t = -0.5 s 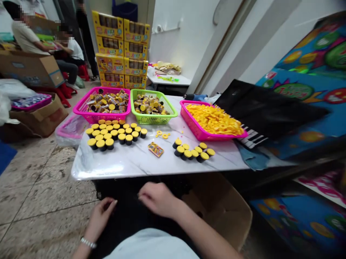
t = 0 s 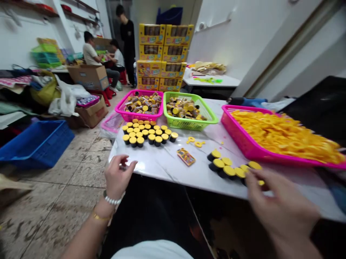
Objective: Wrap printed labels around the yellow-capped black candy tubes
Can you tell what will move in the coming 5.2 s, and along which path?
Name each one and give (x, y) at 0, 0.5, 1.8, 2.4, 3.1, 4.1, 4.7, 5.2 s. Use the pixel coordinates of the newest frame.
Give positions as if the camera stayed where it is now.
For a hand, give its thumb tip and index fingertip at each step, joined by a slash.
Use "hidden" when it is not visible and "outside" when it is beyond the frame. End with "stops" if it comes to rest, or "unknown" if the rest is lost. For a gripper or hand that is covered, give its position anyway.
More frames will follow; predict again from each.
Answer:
yellow-capped black candy tube: (126, 140) (127, 140) (149, 158) (149, 158) (149, 158) (149, 179) (150, 180) (141, 189)
yellow printed label sleeve: hidden hidden (157, 176) (154, 196) (141, 190) (137, 181) (140, 181) (133, 189)
left hand: (134, 161)/(129, 159) (131, 143)/(126, 137) (156, 183)/(157, 186) (151, 190)/(150, 194) (138, 191)/(139, 189) (133, 181)/(133, 184) (136, 179)/(138, 182) (138, 187)/(140, 183)
right hand: (246, 174)/(248, 170) (212, 167)/(211, 162) (159, 189)/(154, 183) (152, 192)/(158, 201) (143, 188)/(146, 200) (148, 180)/(150, 173) (146, 183)/(152, 176) (145, 195)/(142, 183)

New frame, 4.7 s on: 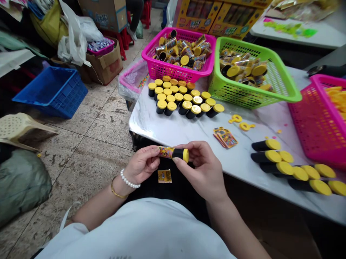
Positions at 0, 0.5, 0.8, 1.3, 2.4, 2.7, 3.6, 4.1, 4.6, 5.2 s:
yellow-capped black candy tube: (180, 155) (167, 161) (169, 158) (169, 159) hidden hidden hidden hidden hidden hidden
yellow printed label sleeve: (166, 153) (157, 159) (164, 155) (166, 158) hidden hidden hidden hidden hidden hidden
yellow printed label sleeve: (165, 176) (165, 176) (165, 176) (165, 176) (165, 176) (165, 179) (167, 173) (173, 176) (182, 155) (191, 133)
left hand: (163, 150)/(162, 152) (166, 160)/(164, 154) (177, 161)/(172, 154) (176, 164)/(174, 155) (164, 169)/(161, 167) (164, 179)/(161, 176) (165, 165)/(165, 167) (175, 168)/(175, 171) (188, 146)/(185, 138) (174, 148)/(173, 154)
right hand: (175, 157)/(184, 151) (171, 168)/(170, 156) (177, 168)/(175, 157) (175, 166)/(176, 156) (235, 91)/(256, 64) (175, 172)/(174, 173) (164, 170)/(166, 174) (187, 174)/(188, 176) (211, 159)/(211, 160) (194, 136)/(193, 139)

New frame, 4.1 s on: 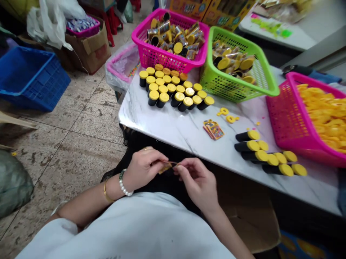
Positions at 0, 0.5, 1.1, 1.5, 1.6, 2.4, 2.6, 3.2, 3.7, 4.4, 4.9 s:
yellow printed label sleeve: (165, 168) (174, 147) (184, 125) (164, 140) (168, 140) (169, 145) (165, 146) (143, 138) (142, 123) (148, 128) (149, 128)
yellow-capped black candy tube: (163, 100) (163, 100) (163, 100) (163, 100) (163, 100) (163, 100) (163, 100) (163, 100) (160, 117) (164, 132) (163, 127)
left hand: (168, 160)/(167, 163) (180, 138)/(178, 130) (167, 140)/(165, 146) (166, 138)/(159, 136) (166, 138)/(158, 135) (156, 141)/(159, 146) (157, 141)/(160, 144) (145, 132)/(144, 137) (137, 121)/(136, 124) (144, 121)/(141, 127) (147, 124)/(145, 127)
right hand: (179, 165)/(180, 167) (202, 150)/(201, 151) (186, 128)/(184, 131) (177, 147)/(178, 134) (177, 144)/(174, 138) (176, 141)/(173, 155) (173, 142)/(171, 156) (155, 118)/(160, 122) (163, 117)/(164, 103) (164, 137)/(168, 127) (166, 128)/(170, 124)

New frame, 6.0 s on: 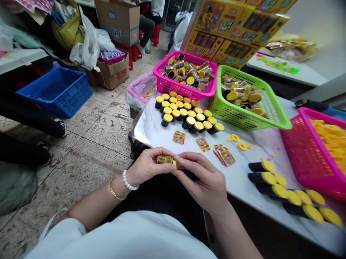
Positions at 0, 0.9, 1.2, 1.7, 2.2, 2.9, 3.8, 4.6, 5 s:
yellow printed label sleeve: (166, 160) (168, 161) (169, 158) (171, 163) (167, 163) (172, 167) (169, 172) (171, 174) (171, 175)
yellow-capped black candy tube: (169, 161) (171, 161) (171, 158) (173, 164) (169, 164) (174, 167) (171, 173) (173, 174) (174, 176)
left hand: (176, 167)/(176, 159) (178, 170)/(176, 160) (176, 160)/(172, 155) (173, 158)/(168, 162) (176, 162)/(169, 166) (174, 174)/(169, 164) (174, 182)/(174, 169) (175, 187)/(174, 168) (173, 184)/(172, 170)
right hand: (178, 169)/(173, 161) (175, 170)/(176, 160) (175, 167)/(176, 158) (178, 170)/(176, 162) (174, 175)/(176, 162) (179, 177)/(181, 166) (180, 183)/(181, 173) (182, 184)/(182, 172) (184, 185)/(181, 173)

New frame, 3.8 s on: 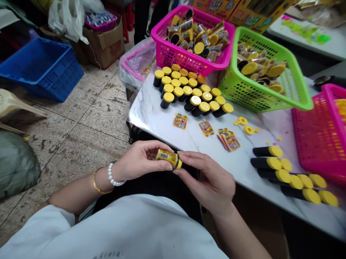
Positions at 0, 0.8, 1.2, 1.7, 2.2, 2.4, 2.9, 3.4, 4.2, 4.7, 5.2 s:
yellow printed label sleeve: (167, 158) (169, 160) (170, 161) (170, 160) (169, 160) (172, 164) (170, 164) (170, 159) (175, 164) (197, 200) (191, 202)
yellow-capped black candy tube: (170, 159) (172, 161) (173, 162) (172, 161) (172, 161) (174, 164) (170, 165) (170, 162) (179, 165) (201, 203) (196, 203)
left hand: (173, 169)/(173, 154) (174, 174)/(173, 153) (172, 171)/(171, 155) (175, 169)/(174, 158) (176, 166)/(177, 160) (176, 154)/(171, 157) (175, 154)/(168, 160) (172, 153)/(168, 163) (188, 175)/(183, 163) (193, 198)/(179, 198) (198, 206)/(182, 193)
right hand: (179, 169)/(182, 160) (181, 170)/(182, 159) (184, 171)/(181, 159) (179, 170)/(179, 161) (175, 168)/(178, 165) (176, 170)/(174, 156) (177, 167)/(177, 163) (175, 167)/(177, 163) (179, 177)/(189, 163) (193, 208)/(206, 198) (194, 215)/(202, 198)

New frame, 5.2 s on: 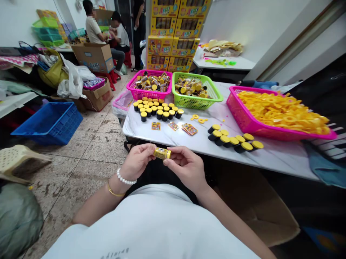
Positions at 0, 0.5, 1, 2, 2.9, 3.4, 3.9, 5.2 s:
yellow printed label sleeve: (161, 153) (161, 152) (156, 153) (156, 152) (153, 153) (156, 160) (153, 158) (153, 153)
yellow-capped black candy tube: (163, 153) (162, 152) (157, 154) (157, 152) (154, 154) (157, 160) (154, 159) (154, 153)
left hand: (158, 147)/(157, 153) (158, 148)/(154, 149) (163, 153)/(160, 150) (157, 152)/(156, 148) (156, 156)/(157, 150) (156, 163)/(159, 157) (153, 154)/(157, 158) (153, 156)/(154, 150)
right hand: (164, 160)/(167, 152) (164, 155)/(165, 150) (164, 159)/(160, 151) (160, 157)/(163, 151) (159, 160)/(159, 153) (158, 156)/(159, 156) (159, 162)/(157, 159) (159, 156)/(157, 149)

